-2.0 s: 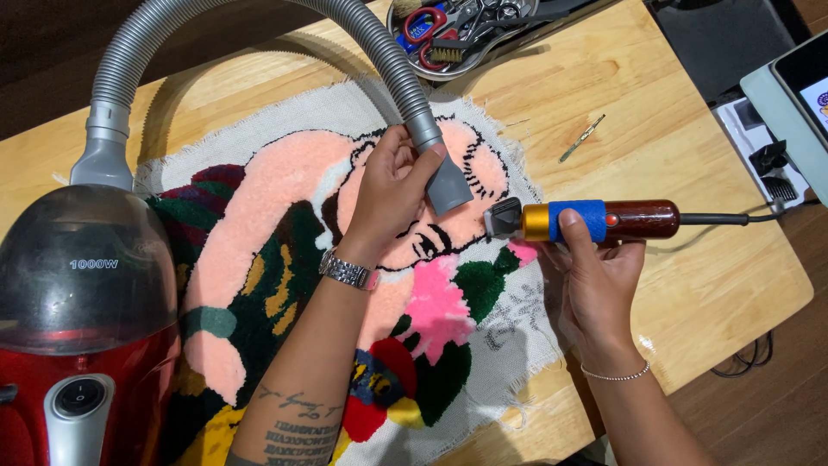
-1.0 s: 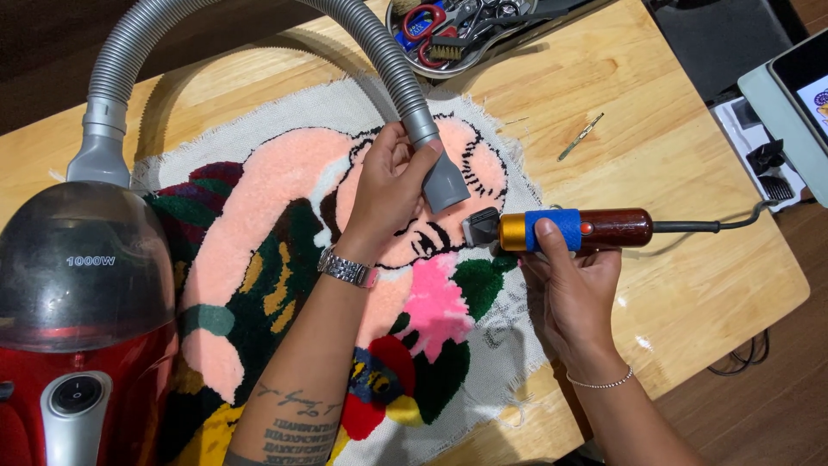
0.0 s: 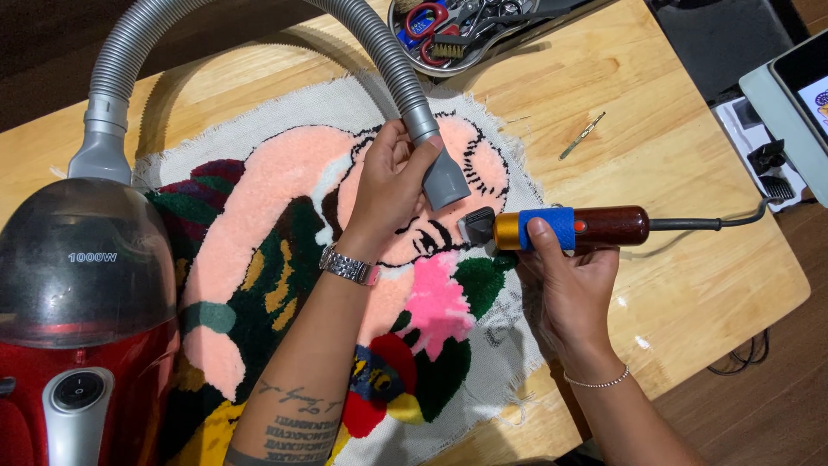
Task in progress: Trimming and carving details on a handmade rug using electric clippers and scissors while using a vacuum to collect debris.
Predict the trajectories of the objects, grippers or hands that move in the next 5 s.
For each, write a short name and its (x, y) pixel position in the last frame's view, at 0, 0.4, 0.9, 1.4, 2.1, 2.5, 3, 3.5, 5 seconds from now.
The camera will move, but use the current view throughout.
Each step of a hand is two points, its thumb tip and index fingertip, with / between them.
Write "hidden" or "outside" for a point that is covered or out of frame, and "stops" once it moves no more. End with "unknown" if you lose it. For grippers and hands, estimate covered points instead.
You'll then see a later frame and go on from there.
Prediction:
red electric clippers with blue grip: (558, 228) (550, 230) (553, 228) (543, 229) (547, 229) (604, 242) (608, 242) (612, 246) (626, 229)
grey vacuum hose with nozzle: (437, 171) (437, 170) (436, 170) (434, 170) (436, 171) (448, 222) (472, 224) (487, 192) (516, 195)
left hand: (434, 141)/(430, 128) (431, 139)/(429, 129) (430, 138)/(428, 127) (430, 135)/(427, 124) (432, 137)/(429, 128) (454, 201)/(446, 180) (481, 212)/(476, 179) (495, 174)/(481, 147) (507, 164)/(504, 168)
right hand: (538, 222)/(563, 215) (531, 226)/(555, 218) (532, 224)/(561, 216) (525, 228)/(556, 214) (529, 228)/(558, 218) (612, 234)/(610, 236) (625, 236)/(621, 234) (631, 240)/(618, 238) (660, 228)/(616, 213)

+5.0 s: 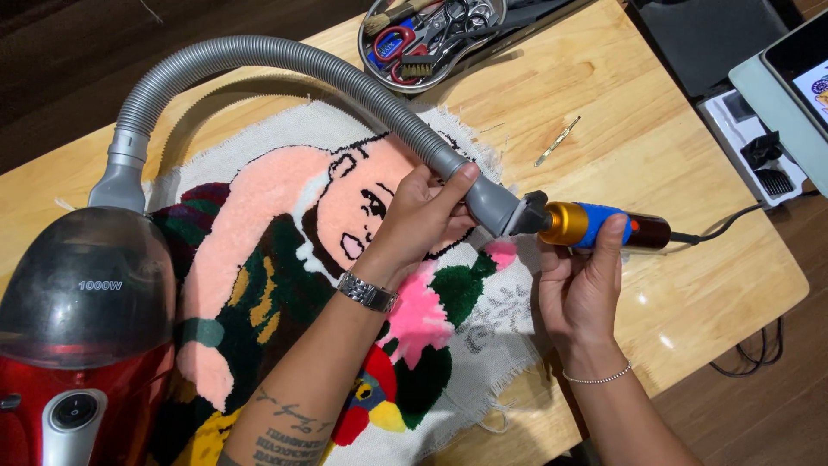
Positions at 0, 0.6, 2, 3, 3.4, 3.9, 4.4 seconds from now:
red electric clippers with blue grip: (595, 227) (628, 176) (518, 162) (510, 167) (506, 170) (501, 166) (495, 171)
grey vacuum hose with nozzle: (484, 198) (459, 188) (443, 182) stops
left hand: (471, 168)/(472, 171) (453, 159)/(449, 155) (438, 149)/(436, 147) (435, 147)/(433, 141) (434, 147)/(433, 143) stops
right hand: (626, 224)/(587, 210) (612, 181)/(624, 170) (494, 183)/(516, 150) (487, 187)/(508, 151) (483, 190)/(504, 154) (481, 190)/(498, 157) (474, 195)/(488, 158)

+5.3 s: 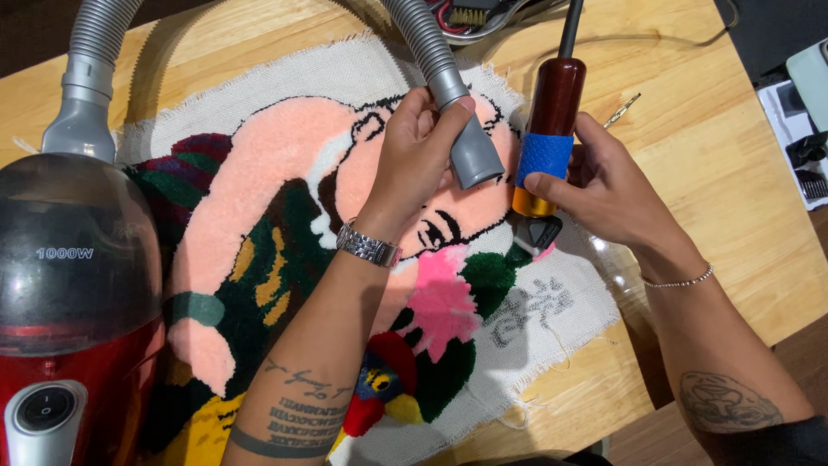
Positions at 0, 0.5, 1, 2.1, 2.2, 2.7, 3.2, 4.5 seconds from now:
red electric clippers with blue grip: (545, 154) (541, 152) (532, 161) (653, 227) (654, 229) (656, 232) (638, 234) (641, 246)
grey vacuum hose with nozzle: (470, 146) (469, 147) (470, 146) (503, 219) (502, 220) (504, 191) (508, 183) (480, 196)
left hand: (465, 101)/(464, 96) (463, 102)/(462, 94) (462, 100)/(462, 93) (518, 199)/(498, 188) (516, 201)/(500, 184) (511, 165)/(496, 142) (514, 153)/(499, 138) (516, 282)/(495, 188)
right hand: (527, 180)/(533, 130) (524, 182)/(528, 128) (520, 193)/(517, 131) (674, 239)/(665, 203) (674, 242)/(665, 203) (677, 240)/(659, 207) (611, 230)/(644, 216) (646, 247)/(650, 235)

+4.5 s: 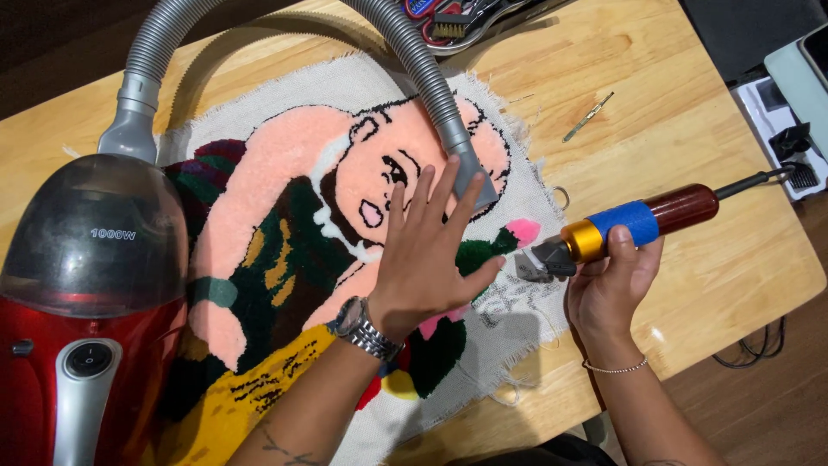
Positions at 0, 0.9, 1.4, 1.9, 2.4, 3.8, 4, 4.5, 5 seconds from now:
red electric clippers with blue grip: (621, 228) (612, 225) (644, 197) (573, 198) (558, 191) (572, 184) (560, 187) stops
left hand: (501, 264)/(476, 175) (520, 292)/(453, 187) (554, 339)/(547, 281) (559, 352)/(541, 291) (561, 358)/(541, 294) (558, 356)/(544, 286) (558, 356)/(541, 291) stops
right hand: (625, 228)/(631, 219) (604, 229)/(626, 207) (627, 196)/(648, 188) (537, 210)/(575, 177) (519, 204)/(557, 164) (540, 186)/(571, 162) (524, 194)/(561, 162) (518, 191)/(552, 163) (523, 188)/(552, 170)

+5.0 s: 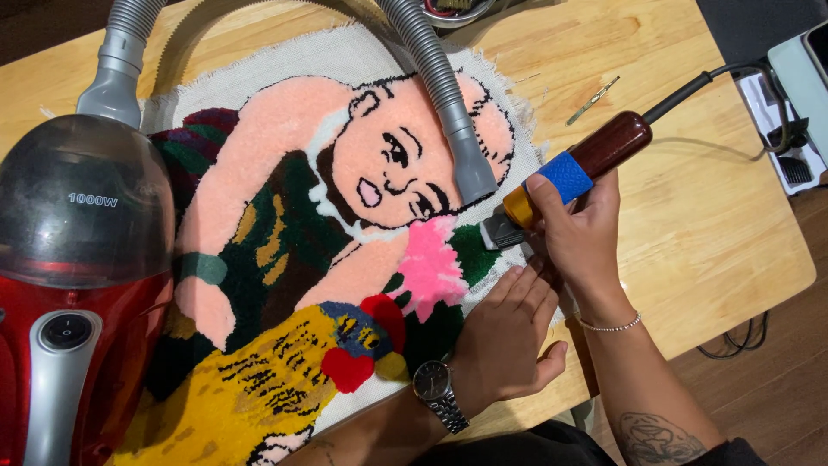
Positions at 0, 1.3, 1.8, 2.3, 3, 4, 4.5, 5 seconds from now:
red electric clippers with blue grip: (568, 176) (569, 188) (585, 193) (570, 194) (564, 198) (568, 203) (613, 186) (585, 176)
left hand: (562, 346)/(547, 284) (562, 348)/(550, 285) (563, 350)/(549, 285) (564, 350)/(551, 289) (564, 354)/(542, 308) (568, 353)/(545, 308) (565, 352)/(557, 283) (567, 352)/(556, 287)
right hand: (536, 176)/(566, 159) (546, 188)/(565, 170) (561, 196)/(585, 175) (545, 199)/(570, 173) (541, 201)/(560, 182) (540, 204)/(567, 183) (590, 179)/(611, 173) (553, 170)/(591, 153)

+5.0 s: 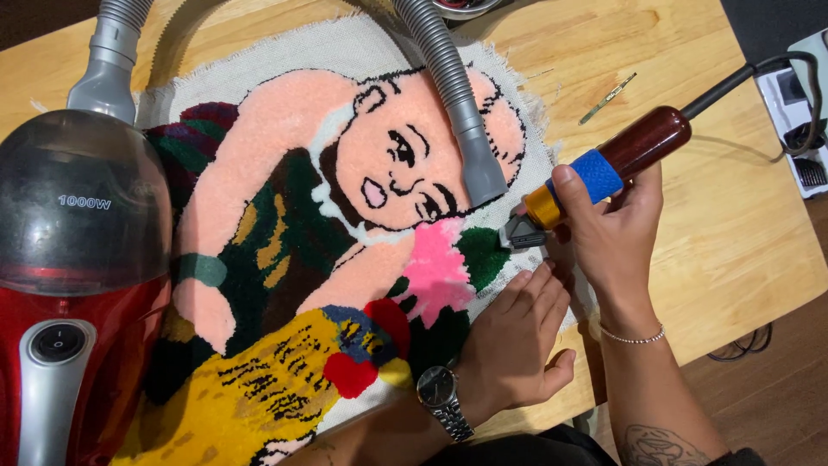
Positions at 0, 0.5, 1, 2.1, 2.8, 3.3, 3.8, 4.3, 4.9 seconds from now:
red electric clippers with blue grip: (594, 175) (589, 180) (579, 181) (623, 201) (608, 221) (600, 214) (590, 208) (594, 206) (584, 203)
right hand: (561, 168)/(600, 152) (556, 168)/(599, 158) (551, 169)/(586, 163) (600, 194)/(622, 175) (577, 225)/(608, 207) (568, 220)/(589, 207) (562, 215)/(576, 201) (565, 217)/(588, 195) (558, 215)/(576, 190)

